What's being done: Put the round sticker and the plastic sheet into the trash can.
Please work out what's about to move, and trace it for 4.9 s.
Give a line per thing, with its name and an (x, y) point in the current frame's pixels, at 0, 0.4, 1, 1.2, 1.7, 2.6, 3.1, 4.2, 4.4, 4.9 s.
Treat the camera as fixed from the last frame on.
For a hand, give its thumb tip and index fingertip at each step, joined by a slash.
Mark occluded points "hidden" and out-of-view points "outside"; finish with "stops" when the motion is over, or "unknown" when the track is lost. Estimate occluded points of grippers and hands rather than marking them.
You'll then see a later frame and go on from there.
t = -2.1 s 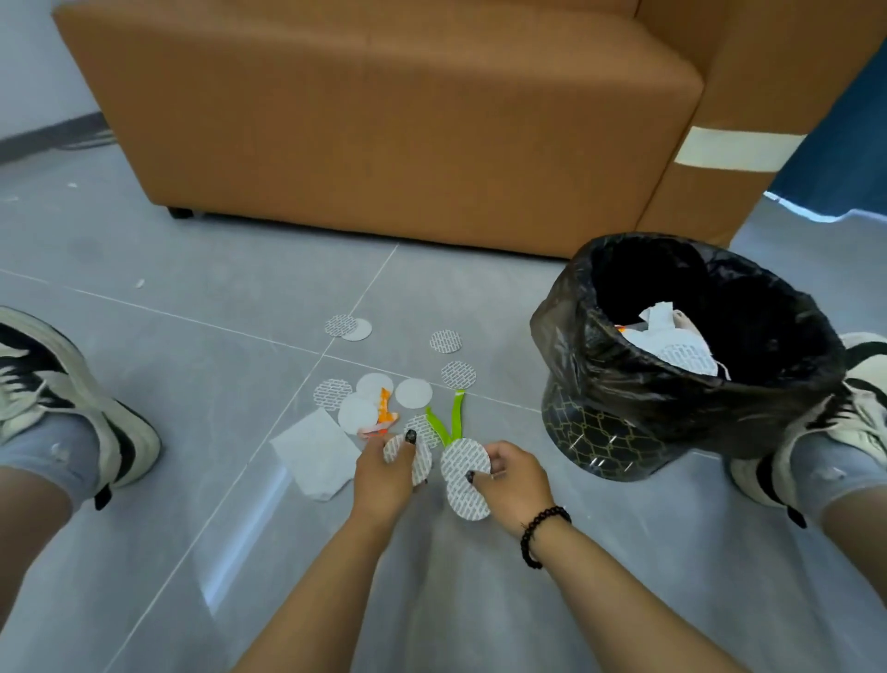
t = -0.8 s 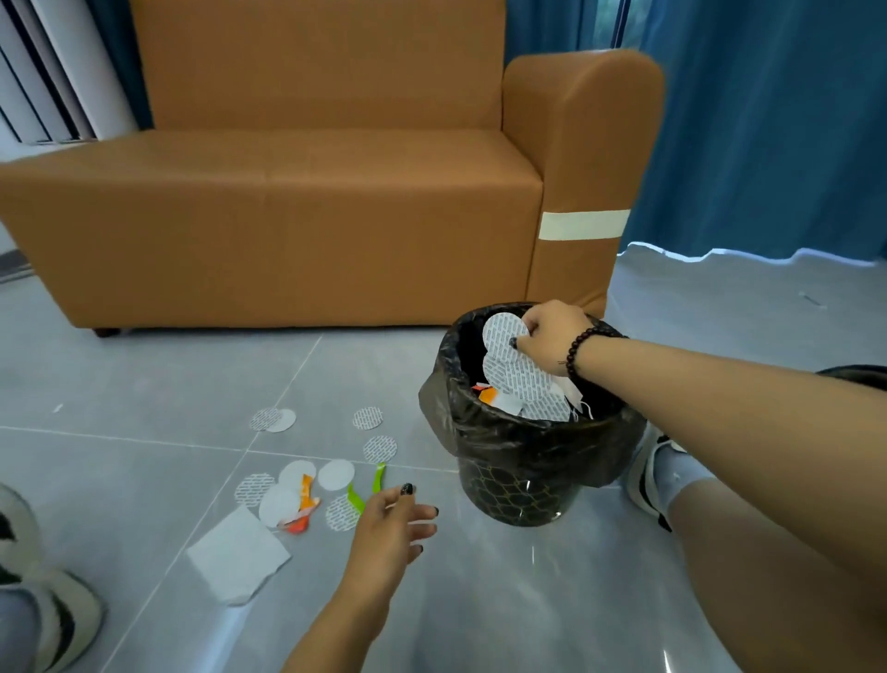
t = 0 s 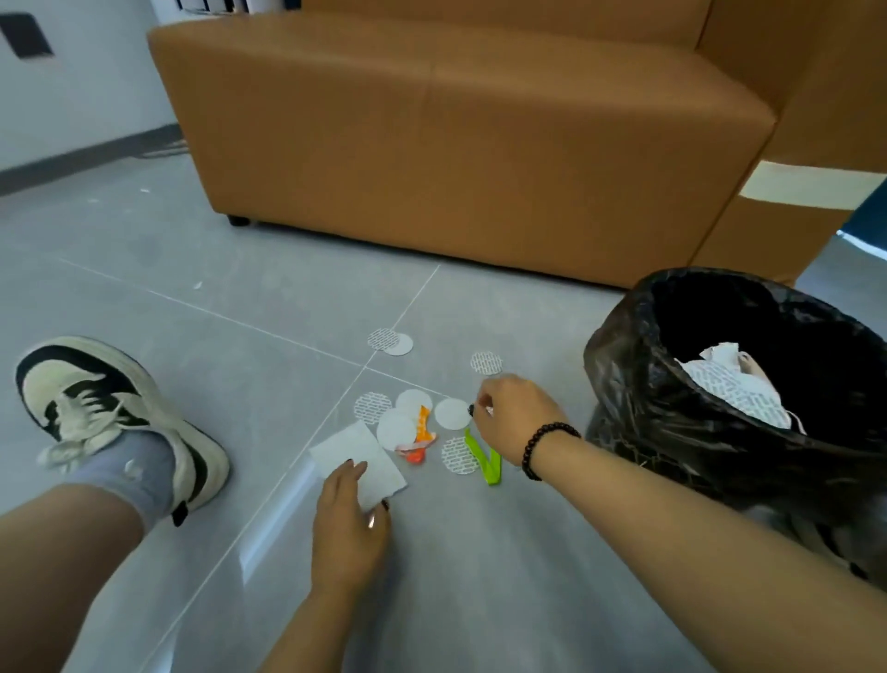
green plastic strip: (486, 461) (464, 442) (481, 437) (493, 440) (503, 450) (860, 291) (768, 410) stops
orange plastic strip: (420, 434) (420, 434) (420, 434) (427, 427) (427, 434) (537, 320) (661, 296) (668, 353) (677, 381) (772, 310)
white square sheet: (358, 465) (348, 453) (385, 400) (395, 409) (403, 446) (525, 333) (642, 315) (650, 386) (641, 405) (705, 310)
printed round sticker: (462, 455) (449, 454) (474, 445) (483, 442) (484, 445) (807, 312) hidden hidden hidden hidden
white round sticker: (398, 430) (398, 430) (398, 430) (405, 441) (426, 469) (573, 360) (707, 343) hidden hidden (776, 373)
left hand: (380, 509)/(362, 469) (350, 512)/(349, 475) (388, 424)/(390, 410) (436, 442)/(408, 419) (427, 454)/(422, 447) (557, 336)/(547, 328) (691, 313)/(674, 308) (678, 371)/(681, 365) (683, 391)/(690, 391) (748, 307)/(736, 288)
right hand: (479, 400)/(483, 406) (449, 468)/(455, 439) (483, 447)/(477, 445) (501, 457)/(495, 459) (506, 456)/(497, 461) (840, 302)/(832, 307) (794, 313)/(789, 315) (704, 326)/(700, 322) (690, 358)/(681, 337) (788, 296)/(790, 284)

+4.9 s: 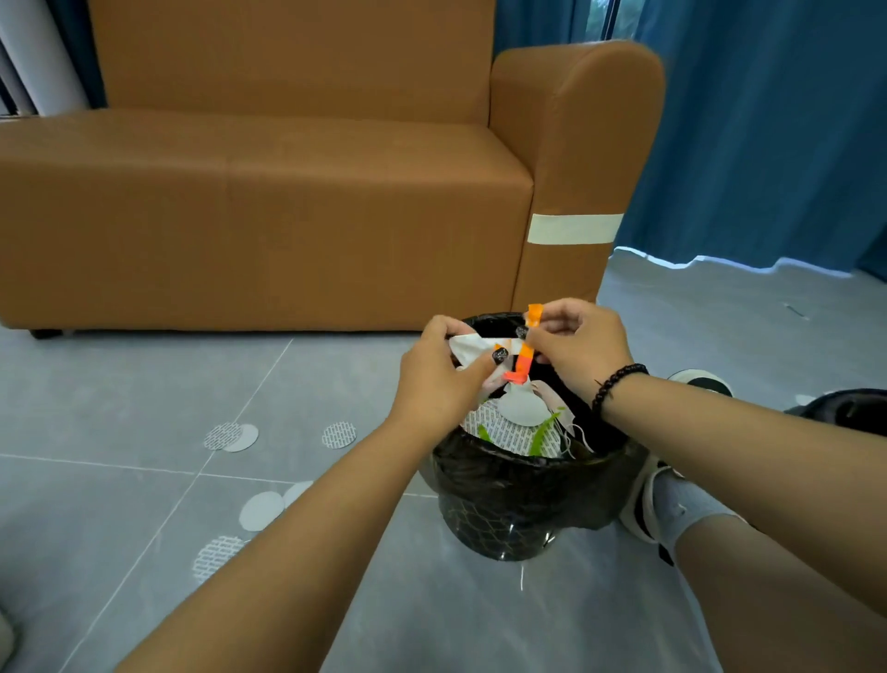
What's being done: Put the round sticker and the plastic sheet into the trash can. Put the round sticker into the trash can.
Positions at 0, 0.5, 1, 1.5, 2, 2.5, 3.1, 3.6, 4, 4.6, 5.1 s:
orange plastic strip: (525, 347) (536, 407) stops
white square sheet: (481, 355) (497, 401) stops
overlapping pair of round stickers: (231, 437) (231, 437) (231, 437) (227, 435) (233, 456) (224, 466) (205, 566) (206, 574) (257, 583) (250, 592) (249, 589)
printed round sticker: (345, 473) (345, 473) (345, 473) (342, 470) (334, 436) (328, 443) (261, 516) (314, 496) (308, 520) (287, 524) (318, 514)
printed round sticker: (338, 434) (338, 434) (338, 434) (338, 434) (331, 442) (323, 446) hidden hidden hidden hidden hidden
white round sticker: (298, 494) (298, 494) (298, 494) (298, 494) (298, 494) (298, 494) (254, 516) (305, 499) (292, 522) (271, 528) (296, 525)
white round sticker: (262, 511) (262, 511) (262, 511) (262, 511) (262, 511) (262, 511) (248, 515) (295, 500) (283, 523) (263, 532) (287, 531)
printed round sticker: (218, 558) (218, 558) (218, 558) (218, 558) (218, 558) (218, 558) (222, 562) (221, 566) (263, 572) (252, 580) (289, 527)
white round sticker: (259, 574) (259, 574) (259, 574) (259, 574) (259, 574) (259, 574) (259, 574) (260, 566) (285, 571) (265, 575) (259, 580)
left hand: (492, 353)/(477, 339) (372, 395)/(370, 384) (215, 499)/(208, 486) (218, 441)/(200, 429) (235, 457)/(208, 428) (231, 466)/(211, 449) (213, 569)/(198, 547) (212, 576)/(209, 542) (253, 587)/(243, 565) (248, 595)/(225, 576) (251, 594)/(220, 571)
right hand: (529, 334)/(528, 324) (494, 320)/(492, 305) (301, 455)/(301, 451) (328, 484)/(348, 465) (321, 439)/(346, 411) (321, 441)/(336, 428) (247, 519)/(261, 493) (298, 497)/(314, 480) (291, 523)/(301, 507) (280, 527)/(281, 509) (305, 516)/(301, 500)

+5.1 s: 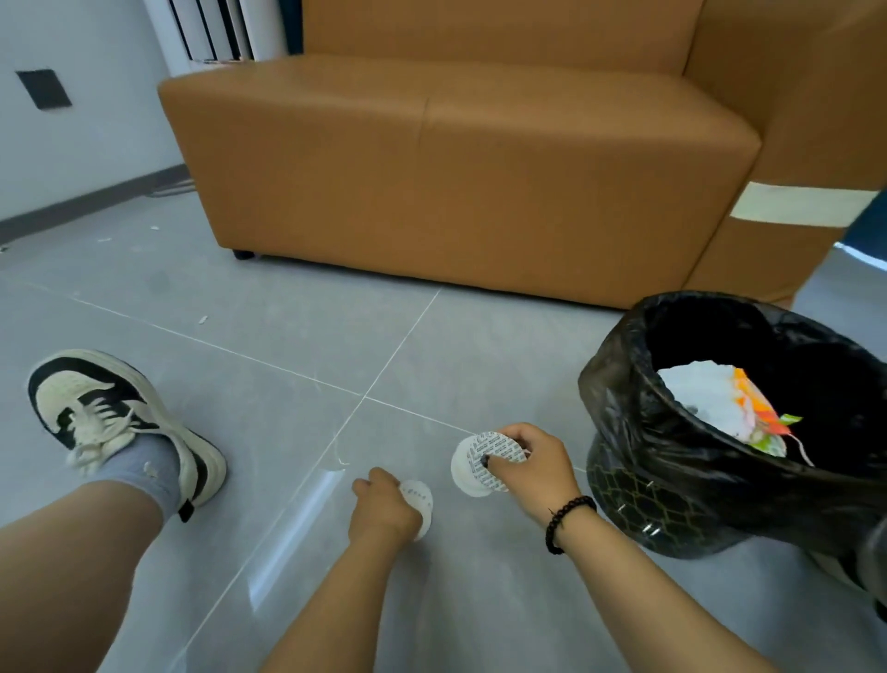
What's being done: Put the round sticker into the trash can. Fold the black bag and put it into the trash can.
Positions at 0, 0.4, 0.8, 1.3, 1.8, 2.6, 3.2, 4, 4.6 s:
overlapping pair of round stickers: (414, 508) (473, 433) (615, 346) (646, 383) (622, 391) (634, 398) (693, 413) (849, 442) hidden
printed round sticker: (496, 459) (574, 404) (741, 345) (695, 408) stops
white round sticker: (478, 465) (580, 430) (766, 370) hidden hidden hidden hidden hidden hidden
white round sticker: (470, 468) (575, 435) (765, 379) hidden hidden hidden hidden hidden hidden
printed round sticker: (475, 466) (538, 418) (632, 347) (674, 379) (706, 387) (831, 416) hidden hidden hidden
white round sticker: (419, 502) (482, 437) (648, 349) (691, 380) hidden hidden hidden hidden hidden
left hand: (418, 513)/(390, 486) (485, 439)/(464, 431) (649, 350)/(629, 337) (693, 379)/(680, 369) (669, 385)/(647, 375) (654, 404)/(654, 374) (719, 410)/(690, 389) (683, 418)/(679, 410) (847, 418)/(881, 449)
right hand: (487, 459)/(488, 443) (595, 417)/(581, 403) (827, 339)/(788, 315) (819, 304)/(806, 299) (767, 386)/(755, 369) (850, 367)/(855, 369) (753, 405)/(737, 382) (843, 392)/(866, 364) (883, 420)/outside

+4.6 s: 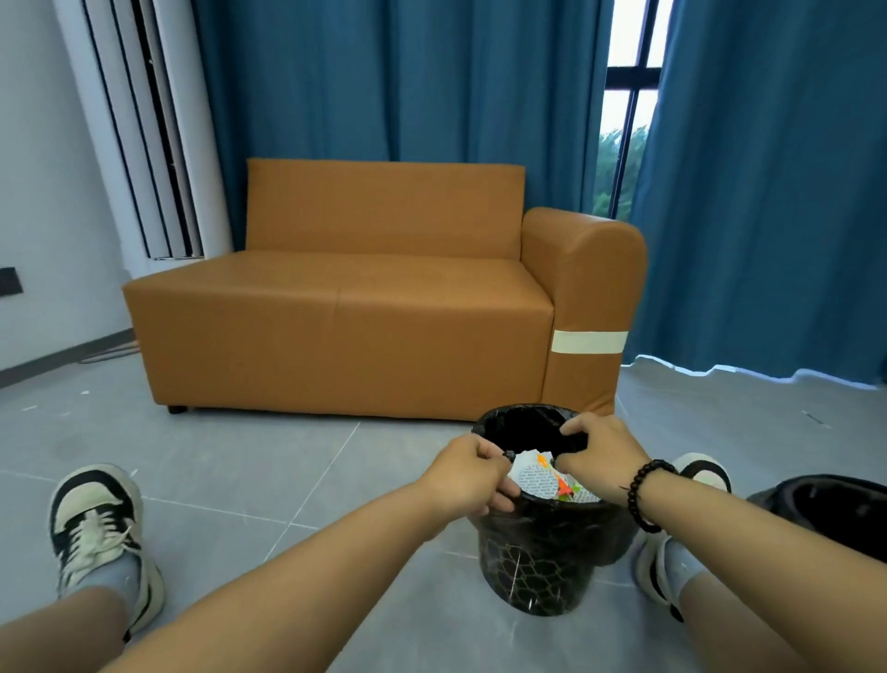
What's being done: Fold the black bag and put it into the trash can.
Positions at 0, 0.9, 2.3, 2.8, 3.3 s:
gold-patterned trash can with black liner: (547, 511) (547, 511) (571, 452) (656, 404) (746, 421)
left hand: (505, 456)/(509, 466) (446, 448)/(418, 427) (502, 400)/(500, 406) (587, 367)/(589, 371) (727, 372)/(690, 349)
right hand: (553, 460)/(558, 432) (529, 385)/(550, 397) (600, 402)/(578, 389) (686, 363)/(675, 368) (824, 386)/(817, 386)

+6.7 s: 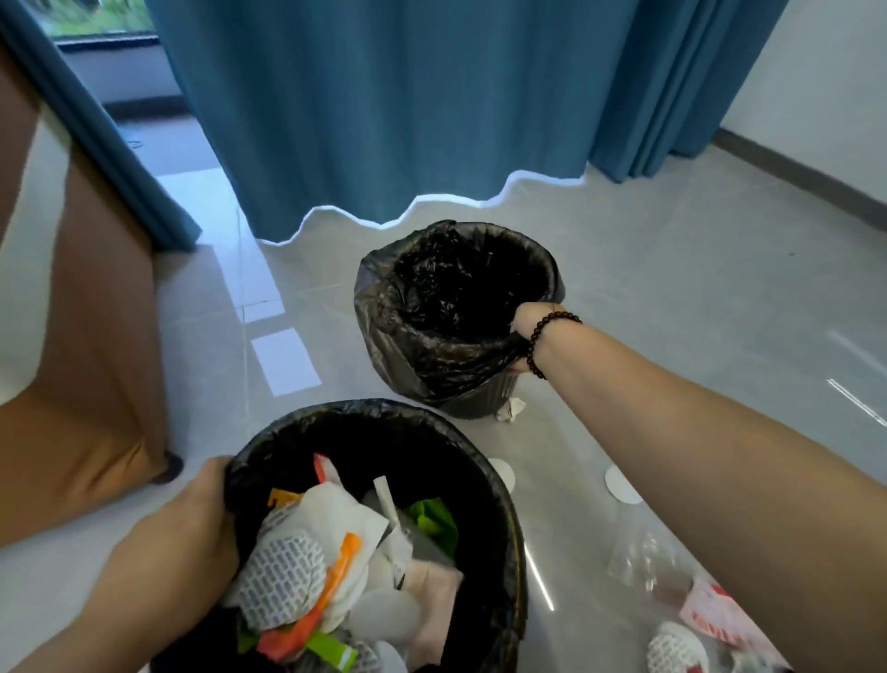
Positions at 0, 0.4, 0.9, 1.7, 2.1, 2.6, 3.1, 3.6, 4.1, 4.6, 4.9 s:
gold-patterned trash can with black liner: (363, 541) (399, 510) (401, 518) (396, 527) (468, 515) (484, 497) (474, 467) (482, 452) (555, 461) stops
ribbed trash can with black liner: (457, 316) (425, 299) (435, 282) stops
black coffee bag with handles: (709, 445) (709, 445) (709, 445) (709, 445) (709, 445) (709, 445) (705, 444) (686, 453) (787, 420) (783, 452) (861, 496)
crumpled white paper scrap: (510, 409) (510, 409) hidden hidden (678, 393) (597, 539) hidden hidden hidden hidden hidden
white round sticker: (500, 476) hidden hidden hidden (657, 410) (577, 494) (577, 494) (577, 494) hidden hidden hidden
left hand: (226, 521)/(230, 483) (292, 446)/(292, 404) (292, 448)/(292, 414) (300, 443)/(297, 406) (372, 425)/(371, 390) (418, 409)/(387, 396) (405, 386)/(378, 404) (442, 393)/(383, 402) (710, 438)/(694, 416) (777, 502)/(680, 410) (713, 479)/(743, 411)
right hand: (513, 320)/(509, 321) (476, 292)/(500, 314) (469, 427)/(475, 408) (523, 543)/(533, 510) (639, 399)/(667, 386) (592, 410)/(594, 370) (697, 488)/(745, 430) (770, 463)/(759, 452) (814, 490)/(796, 481) (766, 549)/(777, 521) (757, 606)/(790, 554)

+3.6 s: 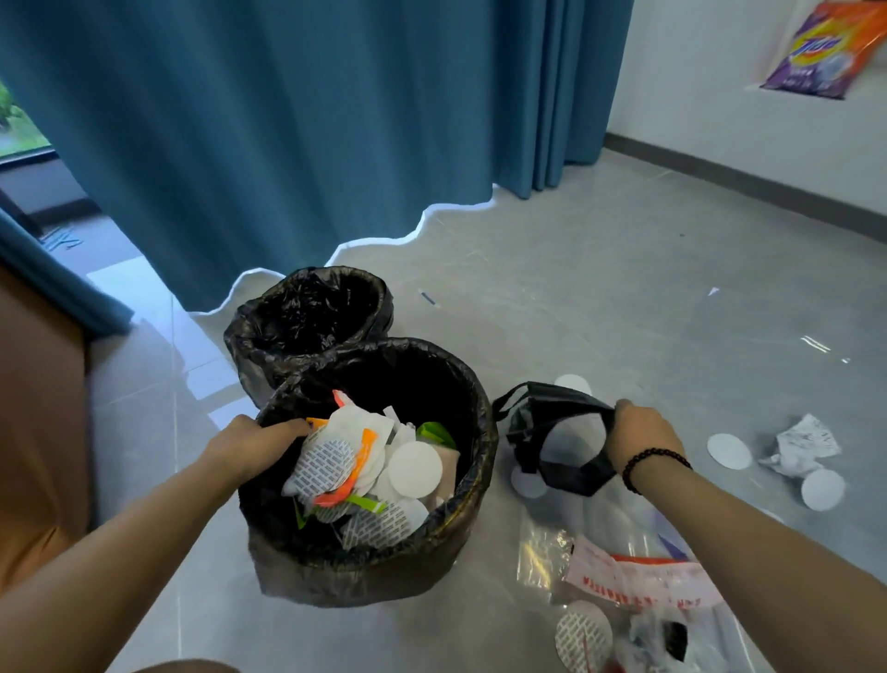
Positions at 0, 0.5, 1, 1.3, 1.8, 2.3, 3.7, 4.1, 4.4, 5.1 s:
black coffee bag with handles: (559, 437) (587, 390) (553, 420) (608, 444) (561, 512) (507, 559) (510, 558) (502, 554) (514, 555) (523, 533)
left hand: (313, 424)/(269, 442) (456, 420)/(456, 403) (519, 463)/(470, 400) (496, 455)/(515, 391) (483, 428)/(522, 389) (463, 434)/(506, 424) (492, 461)/(497, 442) (490, 475)/(490, 432) (498, 478)/(504, 446) (492, 510)/(505, 437)
right hand: (627, 432)/(621, 423) (614, 448)/(601, 443) (558, 507)/(564, 480) (542, 557)/(573, 507) (726, 471)/(704, 412) (558, 521)/(530, 415) (568, 472)/(559, 437) (582, 503)/(538, 467) (556, 506)/(555, 440) (580, 560)/(560, 455)

